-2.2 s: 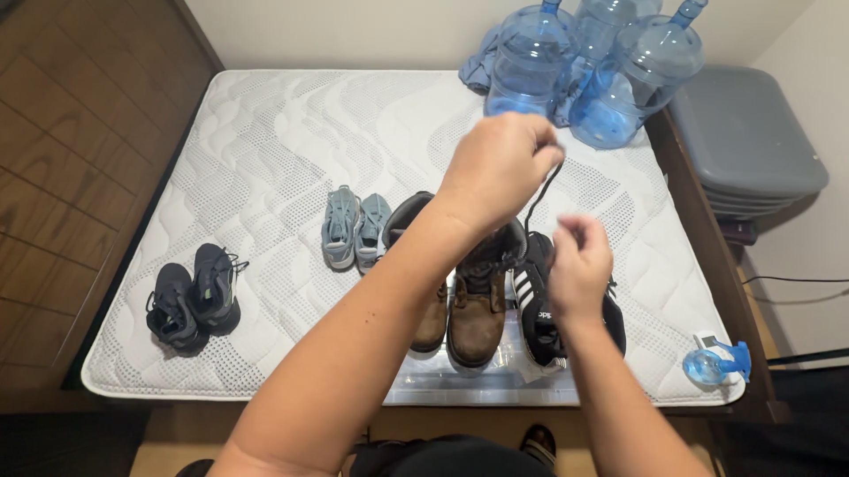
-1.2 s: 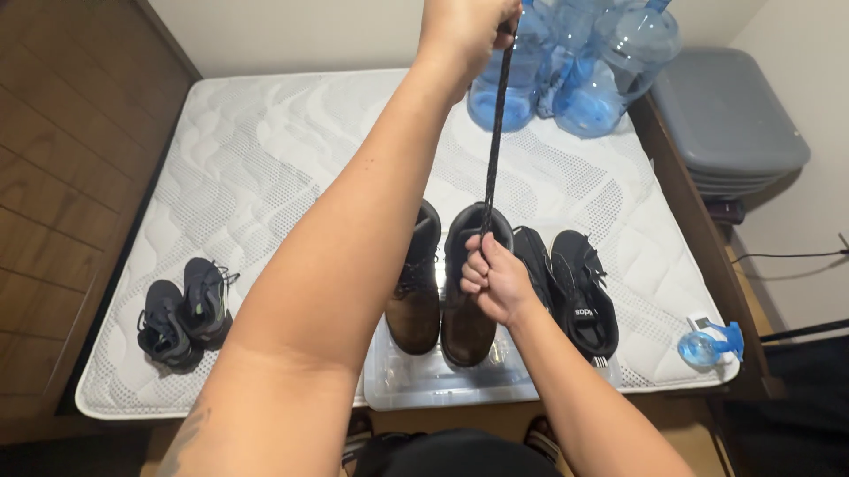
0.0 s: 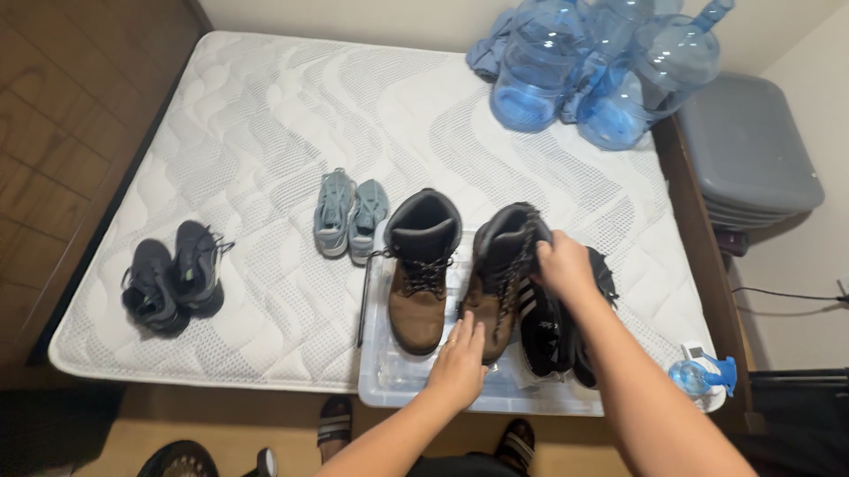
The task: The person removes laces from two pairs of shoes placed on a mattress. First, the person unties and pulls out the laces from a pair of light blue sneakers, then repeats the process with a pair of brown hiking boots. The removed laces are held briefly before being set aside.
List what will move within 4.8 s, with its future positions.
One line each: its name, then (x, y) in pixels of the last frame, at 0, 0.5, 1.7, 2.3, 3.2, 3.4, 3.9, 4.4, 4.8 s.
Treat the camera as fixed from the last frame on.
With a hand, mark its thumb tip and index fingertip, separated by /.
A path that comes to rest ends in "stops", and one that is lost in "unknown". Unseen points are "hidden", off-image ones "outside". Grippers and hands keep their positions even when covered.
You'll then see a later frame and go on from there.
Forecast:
brown hiking boot: (421, 272) (421, 272) (421, 272) (442, 278) (440, 271) (444, 272) (436, 275) (439, 274) (448, 285)
dark speckled boot lace: (422, 274) (429, 298) (440, 310) (439, 300) (440, 294) (438, 307) (426, 318) (434, 309) (429, 324)
left hand: (489, 369)/(480, 321) (449, 325)/(403, 283) (490, 389)/(510, 381) (459, 272)/(458, 266) (451, 280)/(454, 275) (431, 311)/(433, 307) (452, 282)/(456, 287) (439, 357)/(445, 354) (448, 295)/(456, 296)
right hand: (541, 242)/(543, 247) (452, 283)/(452, 269) (470, 298)/(462, 296) (473, 253)/(479, 282) (481, 236)/(477, 218) (466, 275)/(468, 282) (435, 338)/(442, 333) (456, 275)/(456, 287) (449, 313)/(456, 324)

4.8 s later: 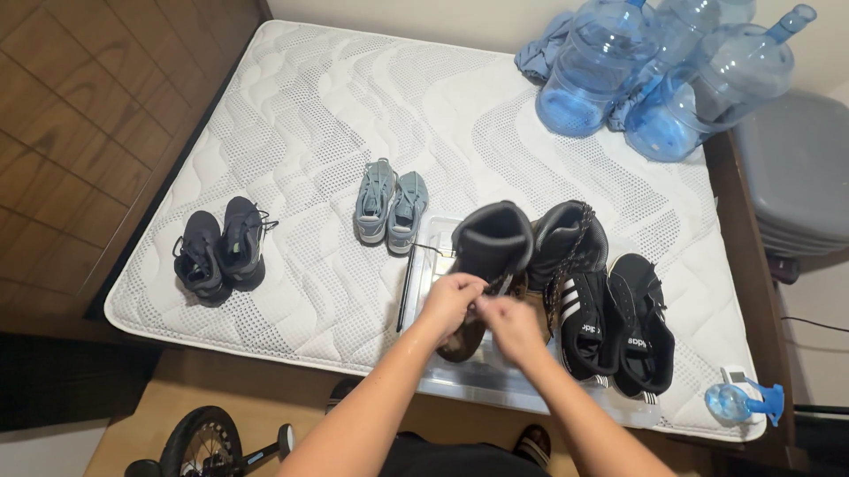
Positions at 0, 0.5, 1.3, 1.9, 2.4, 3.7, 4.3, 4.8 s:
brown hiking boot: (480, 276) (469, 270) (473, 265) (481, 263) (481, 265) (481, 269) (477, 269) (462, 265)
dark speckled boot lace: (478, 294) (471, 281) (476, 273) (502, 267) (503, 270) (500, 269) (509, 268) (472, 264)
left hand: (480, 285)/(487, 287) (451, 274)/(451, 279) (462, 295)/(462, 277) (495, 261)/(499, 259) (499, 263)/(498, 264) (499, 260)/(491, 267) (509, 260)/(492, 258) (472, 231)/(473, 246)
right hand: (481, 301)/(486, 314) (492, 257)/(501, 264) (496, 265)/(515, 253) (516, 260)/(513, 259) (517, 254)/(511, 253) (511, 249)/(520, 267) (507, 268)/(508, 266) (513, 251)/(508, 256)

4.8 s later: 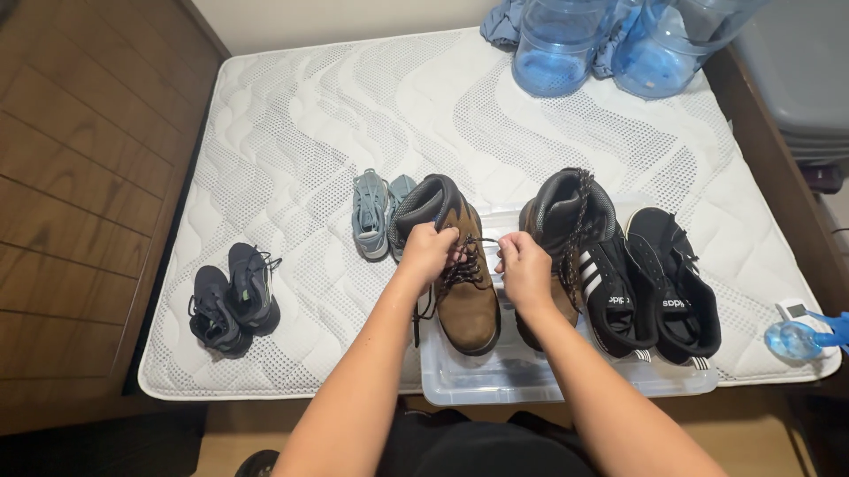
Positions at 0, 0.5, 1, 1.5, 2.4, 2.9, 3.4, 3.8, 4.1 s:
brown hiking boot: (455, 265) (458, 266) (459, 267) (458, 270) (463, 267) (461, 271) (459, 276) (457, 275) (452, 283)
dark speckled boot lace: (466, 262) (469, 265) (472, 263) (473, 265) (470, 281) (458, 280) (458, 282) (454, 272) (458, 283)
left hand: (456, 230)/(461, 245) (465, 235)/(467, 248) (470, 236)/(467, 252) (477, 245)/(467, 259) (504, 344)/(505, 341) (453, 271)/(455, 281) (458, 284)/(458, 281) (443, 260)/(438, 279) (430, 255)/(422, 268)
right hand: (503, 240)/(500, 246) (481, 244)/(486, 235) (493, 247)/(493, 240) (483, 238)/(487, 235) (510, 262)/(510, 256) (463, 275)/(459, 270) (452, 267)/(465, 274) (448, 269)/(452, 271) (501, 259)/(509, 271)

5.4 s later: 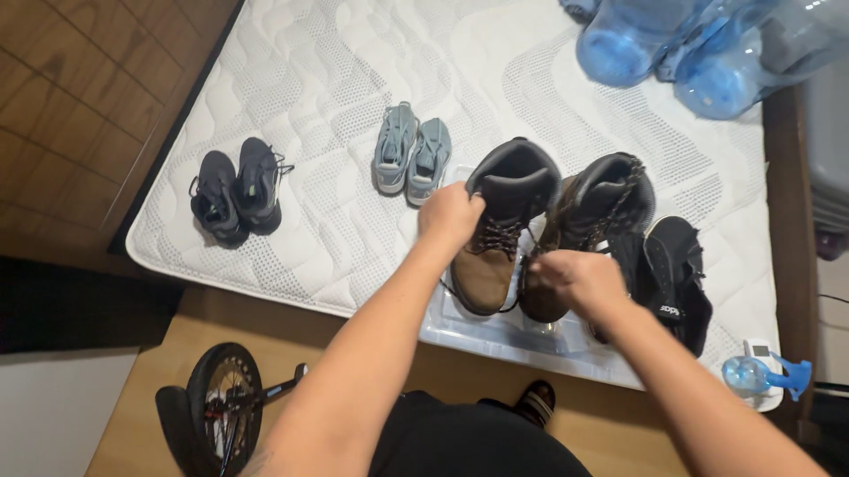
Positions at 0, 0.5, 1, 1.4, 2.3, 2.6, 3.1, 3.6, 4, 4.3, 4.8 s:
brown hiking boot: (497, 225) (504, 225) (498, 225) (496, 227) (491, 231) (483, 232) (485, 241) (479, 231) (486, 234) stops
dark speckled boot lace: (501, 237) (488, 225) (479, 222) (477, 221) (515, 238) (510, 245) (503, 254) (490, 250) (490, 255) (484, 255) (499, 248)
left hand: (476, 197)/(465, 197) (490, 205)/(473, 205) (466, 217)/(472, 212) (467, 218)/(469, 207) (488, 247)/(484, 241) (486, 246)/(487, 239) (493, 253)/(487, 250) (480, 244)/(474, 247) (485, 295)/(491, 292) (459, 297)/(471, 295) (495, 251)/(484, 253)
right hand: (534, 267)/(532, 262) (486, 216)/(495, 219) (484, 216)/(492, 217) (483, 221)/(484, 219) (636, 239)/(634, 239) (552, 264)/(551, 255) (503, 249)/(491, 256) (476, 276)/(478, 280) (513, 261)/(498, 270) (488, 253)/(488, 264) (515, 234)/(521, 243)

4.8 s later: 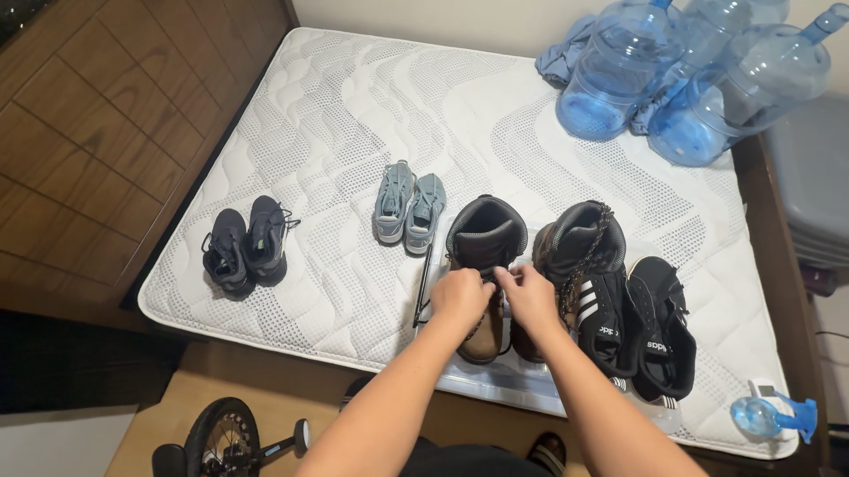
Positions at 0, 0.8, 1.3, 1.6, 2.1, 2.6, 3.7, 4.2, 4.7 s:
dark speckled boot lace: (491, 285) (476, 282) (482, 289) (487, 303) (477, 315) (495, 297) (499, 280) (483, 282) (482, 274)
left hand: (487, 288)/(476, 290) (469, 267)/(460, 262) (460, 276)/(449, 275) (486, 289)/(491, 297) (508, 374)/(508, 377) (475, 274)/(462, 280) (490, 294)/(481, 287) (473, 286)/(478, 283) (486, 265)/(489, 265)
right hand: (504, 271)/(511, 281) (478, 278)/(483, 273) (516, 326)/(513, 320) (504, 348)/(497, 330) (465, 293)/(472, 300) (513, 326)/(514, 320) (515, 257)/(524, 280) (490, 283)/(491, 265) (479, 237)/(475, 247)

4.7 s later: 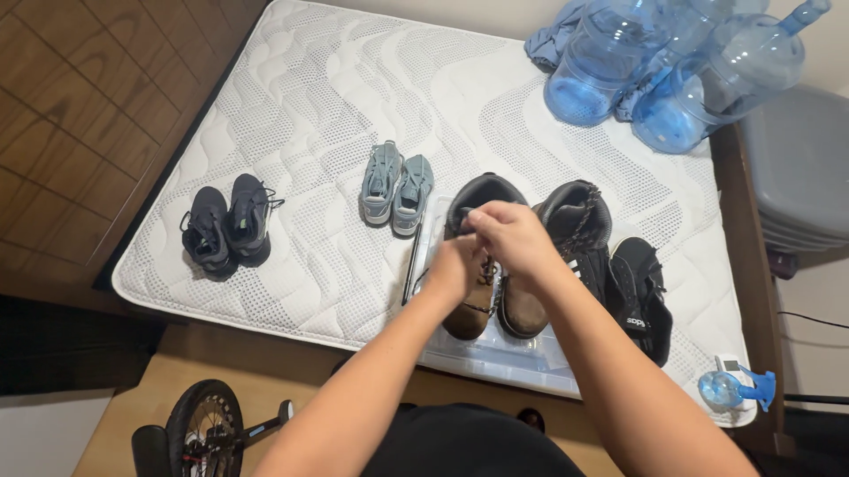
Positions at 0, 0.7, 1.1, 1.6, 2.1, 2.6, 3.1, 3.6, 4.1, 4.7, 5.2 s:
dark speckled boot lace: (482, 257) (489, 262) (468, 274) (478, 279) (469, 270) (486, 258) (499, 278) (471, 273) (488, 280) (459, 274) (464, 260)
left hand: (485, 248)/(488, 249) (503, 255)/(505, 257) (462, 284)/(459, 289) (473, 266)/(474, 273) (462, 259)/(452, 266) (460, 245)/(449, 249) (495, 267)/(497, 281) (469, 259)/(452, 267) (470, 279)/(460, 274) (433, 275)/(432, 280) (494, 272)/(492, 267)
right hand: (479, 219)/(475, 230) (495, 224)/(491, 226) (479, 277)/(483, 262) (505, 294)/(494, 294) (471, 265)/(470, 275) (551, 254)/(543, 261) (533, 313)/(542, 337) (472, 272)/(475, 279) (499, 300)/(507, 307) (483, 281)/(489, 267) (466, 224)/(468, 237)

